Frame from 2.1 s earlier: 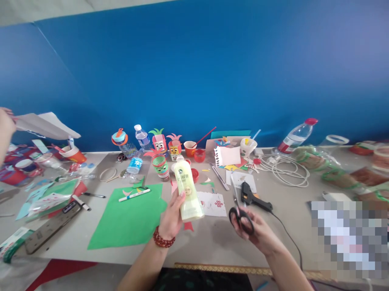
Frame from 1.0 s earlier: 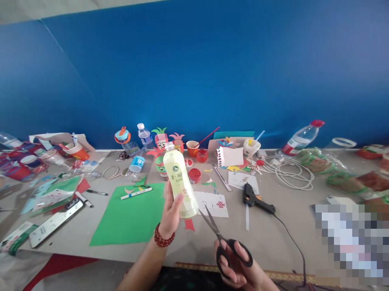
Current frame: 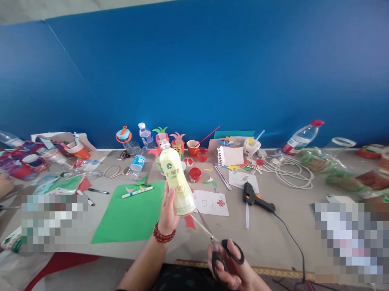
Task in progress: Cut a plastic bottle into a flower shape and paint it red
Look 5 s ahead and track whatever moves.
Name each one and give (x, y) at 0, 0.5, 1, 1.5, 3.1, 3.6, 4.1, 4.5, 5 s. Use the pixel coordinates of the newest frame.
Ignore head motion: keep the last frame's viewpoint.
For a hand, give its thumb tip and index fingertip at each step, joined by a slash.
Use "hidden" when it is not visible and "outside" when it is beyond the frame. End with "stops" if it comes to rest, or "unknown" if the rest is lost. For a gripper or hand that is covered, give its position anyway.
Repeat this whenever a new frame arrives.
black-handled scissors: (215, 242) (214, 245) (214, 242) (214, 244) (211, 243) (208, 246) (221, 238) (213, 244) (214, 240)
left hand: (172, 186)/(175, 175) (171, 187)/(177, 176) (170, 187)/(176, 176) (169, 187)/(176, 176) (174, 183)/(186, 182) (174, 182)/(185, 181) (171, 183)/(182, 180) (171, 180)/(185, 179) (172, 180)/(186, 179)
right hand: (227, 238)/(218, 263) (229, 242)/(218, 268) (225, 239)/(216, 266) (228, 243)/(217, 269) (225, 243)/(210, 266) (221, 256)/(206, 264) (237, 251)/(221, 252) (226, 248)/(211, 256) (226, 238)/(216, 263)

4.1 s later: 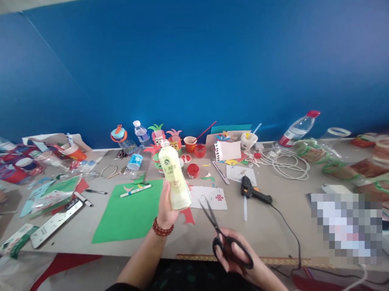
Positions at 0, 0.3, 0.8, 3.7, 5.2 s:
clear plastic drink bottle with pale yellow label: (174, 175) (176, 174) (177, 175) (189, 177) (185, 173)
black-handled scissors: (220, 233) (213, 238) (213, 235) (203, 199) (215, 199)
pale yellow bottle label: (174, 175) (176, 174) (177, 175) (189, 177) (185, 173)
left hand: (169, 180)/(180, 177) (169, 177)/(183, 176) (170, 178)/(184, 175) (184, 178)/(186, 173) (181, 178)/(179, 170)
right hand: (236, 245)/(221, 246) (225, 242)/(211, 251) (226, 232)/(216, 257) (204, 207)/(204, 196) (208, 199)/(206, 196)

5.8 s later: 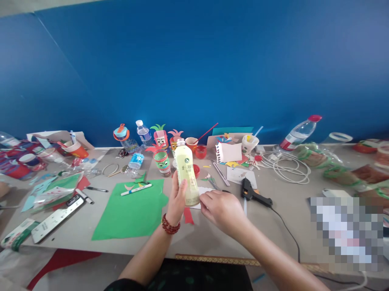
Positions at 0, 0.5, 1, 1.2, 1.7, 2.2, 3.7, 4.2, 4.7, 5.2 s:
clear plastic drink bottle with pale yellow label: (187, 174) (183, 175) (183, 176) (184, 174) (186, 175) (184, 179) (190, 183) (186, 184) (193, 186) (183, 186)
narrow strip of plastic label: hidden (203, 189) (198, 196) (200, 199) (202, 201) (206, 198) (209, 226) (198, 200) (208, 209) (209, 193)
pale yellow bottle label: (187, 174) (183, 175) (183, 176) (184, 174) (186, 175) (184, 179) (190, 183) (186, 182) (193, 182) (181, 177)
left hand: (183, 179)/(177, 170) (177, 176)/(191, 177) (174, 179)/(182, 174) (178, 181)/(178, 174) (180, 182)/(190, 176) (177, 181)/(191, 180) (183, 193)/(192, 180) (175, 191)/(198, 181) (179, 196)/(191, 182) (179, 209)/(193, 185)
right hand: (203, 202)/(205, 207) (212, 191)/(211, 195) (202, 199)/(202, 200) (198, 203)/(201, 199) (201, 199)/(203, 207) (214, 189)/(214, 199) (195, 217)/(205, 225) (203, 193)/(208, 206) (194, 204)/(202, 210) (217, 178)/(219, 189)

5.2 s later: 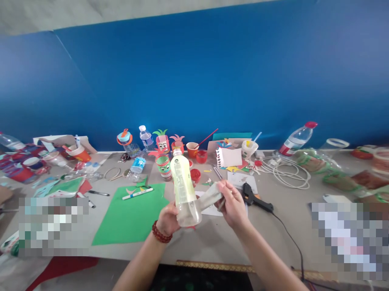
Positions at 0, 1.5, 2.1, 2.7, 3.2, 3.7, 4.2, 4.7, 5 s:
clear plastic drink bottle with pale yellow label: (184, 189) (194, 191) (193, 188) (196, 193) (219, 217) (186, 167) (168, 166) (201, 175) (206, 181)
narrow strip of plastic label: (210, 196) (213, 205) (212, 189) (216, 186) (219, 189) (213, 213) (246, 185) (223, 201) (220, 204)
pale yellow bottle label: (183, 181) (195, 186) (193, 180) (199, 186) (221, 217) (188, 165) (169, 160) (203, 171) (207, 178)
left hand: (181, 212)/(194, 189) (190, 212)/(188, 186) (188, 204)/(196, 196) (179, 198)/(202, 205) (196, 242)/(201, 210) (185, 186)/(178, 171) (158, 179)/(174, 180) (199, 201)/(193, 179) (202, 206)/(199, 186)
right hand: (218, 181)/(220, 192) (202, 209)/(206, 209) (207, 189)/(217, 193) (213, 176)/(220, 178) (216, 181)/(220, 182) (216, 214)/(241, 229) (235, 182)/(249, 192) (209, 197)/(217, 199) (204, 200)/(207, 194)

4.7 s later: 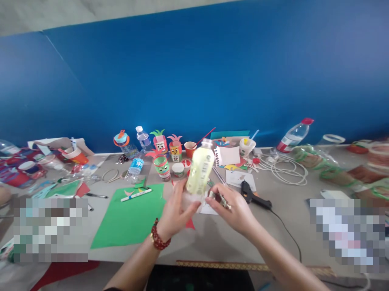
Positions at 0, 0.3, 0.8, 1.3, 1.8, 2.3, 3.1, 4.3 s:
clear plastic drink bottle with pale yellow label: (199, 175) (204, 181) (198, 182) (184, 181) (190, 186) stops
pale purple utility knife: (219, 176) (219, 176) (219, 176) (219, 176) (217, 173) (224, 176) (221, 208) (220, 183)
narrow strip of plastic label: (221, 200) (217, 203) (211, 205) (208, 207) (236, 235) stops
pale yellow bottle label: (200, 171) (205, 178) (199, 175) (184, 175) (190, 178) (187, 178) stops
left hand: (197, 201)/(191, 179) (200, 207)/(197, 186) (202, 205)/(189, 180) (190, 202)/(178, 179) (184, 196)/(182, 181) stops
right hand: (207, 197)/(215, 199) (202, 200)/(206, 194) (204, 201)/(207, 201) (203, 206)/(205, 200) (220, 177)/(219, 172) (224, 181)/(217, 173) (209, 196)/(203, 186) (228, 184)/(217, 174)

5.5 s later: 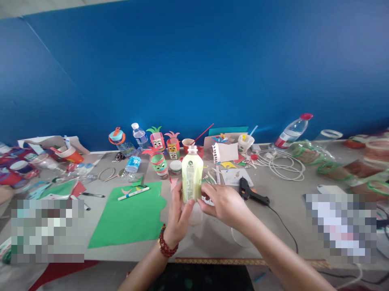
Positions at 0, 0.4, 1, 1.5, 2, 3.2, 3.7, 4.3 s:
clear plastic drink bottle with pale yellow label: (193, 185) (193, 186) (195, 190) (196, 194) (188, 195) (194, 203) (191, 218) (191, 220)
pale yellow bottle label: (193, 178) (193, 180) (200, 181) (206, 184) (214, 184) hidden (211, 183) (216, 169)
right hand: (200, 198)/(205, 198) (203, 196)/(206, 199) (209, 194)/(215, 199) (216, 191)/(217, 196) (223, 182)/(224, 188) unknown

